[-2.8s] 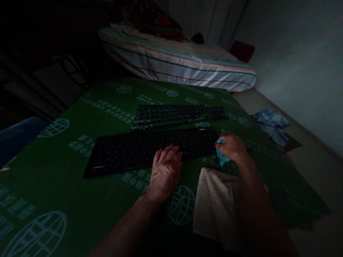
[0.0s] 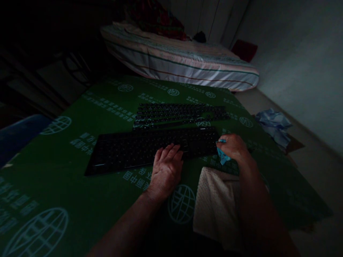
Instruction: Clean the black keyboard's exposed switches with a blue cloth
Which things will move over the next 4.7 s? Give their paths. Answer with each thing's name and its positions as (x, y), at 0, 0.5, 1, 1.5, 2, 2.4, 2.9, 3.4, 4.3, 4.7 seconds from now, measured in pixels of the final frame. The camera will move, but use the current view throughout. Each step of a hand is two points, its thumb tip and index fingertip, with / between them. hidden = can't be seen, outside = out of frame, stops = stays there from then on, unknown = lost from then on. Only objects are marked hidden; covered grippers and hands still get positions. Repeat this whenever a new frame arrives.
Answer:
blue cloth: (222, 153) (222, 153) (223, 153) (222, 154) (222, 153) (222, 154) (223, 155) (220, 152) (215, 156) (216, 156)

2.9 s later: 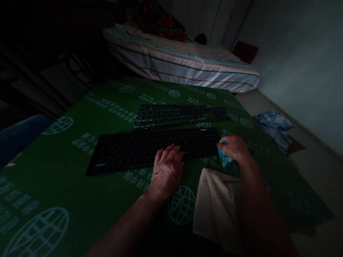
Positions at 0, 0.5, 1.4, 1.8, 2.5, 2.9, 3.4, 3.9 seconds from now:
blue cloth: (223, 156) (220, 153) (216, 157) stops
right hand: (219, 146)/(218, 147) (216, 144)/(215, 145) (213, 146)/(214, 149) (213, 146)/(214, 150) (210, 145)/(210, 148) (207, 146)/(206, 148) (211, 145)/(210, 145) (211, 145)/(209, 146)

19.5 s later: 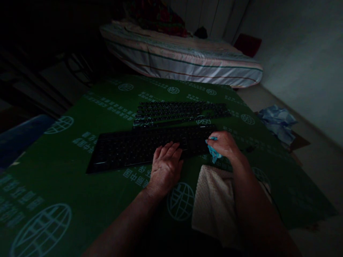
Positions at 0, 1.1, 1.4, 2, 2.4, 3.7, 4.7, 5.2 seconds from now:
blue cloth: (213, 151) (214, 152) (212, 153) (215, 152) (215, 151) (212, 154) (227, 150) (223, 152)
right hand: (208, 141)/(208, 143) (208, 141)/(207, 143) (207, 142)/(205, 143) (210, 142)/(208, 143) (210, 141)/(209, 142) (209, 142)/(207, 143) (225, 137)/(222, 141) (217, 144)/(215, 148)

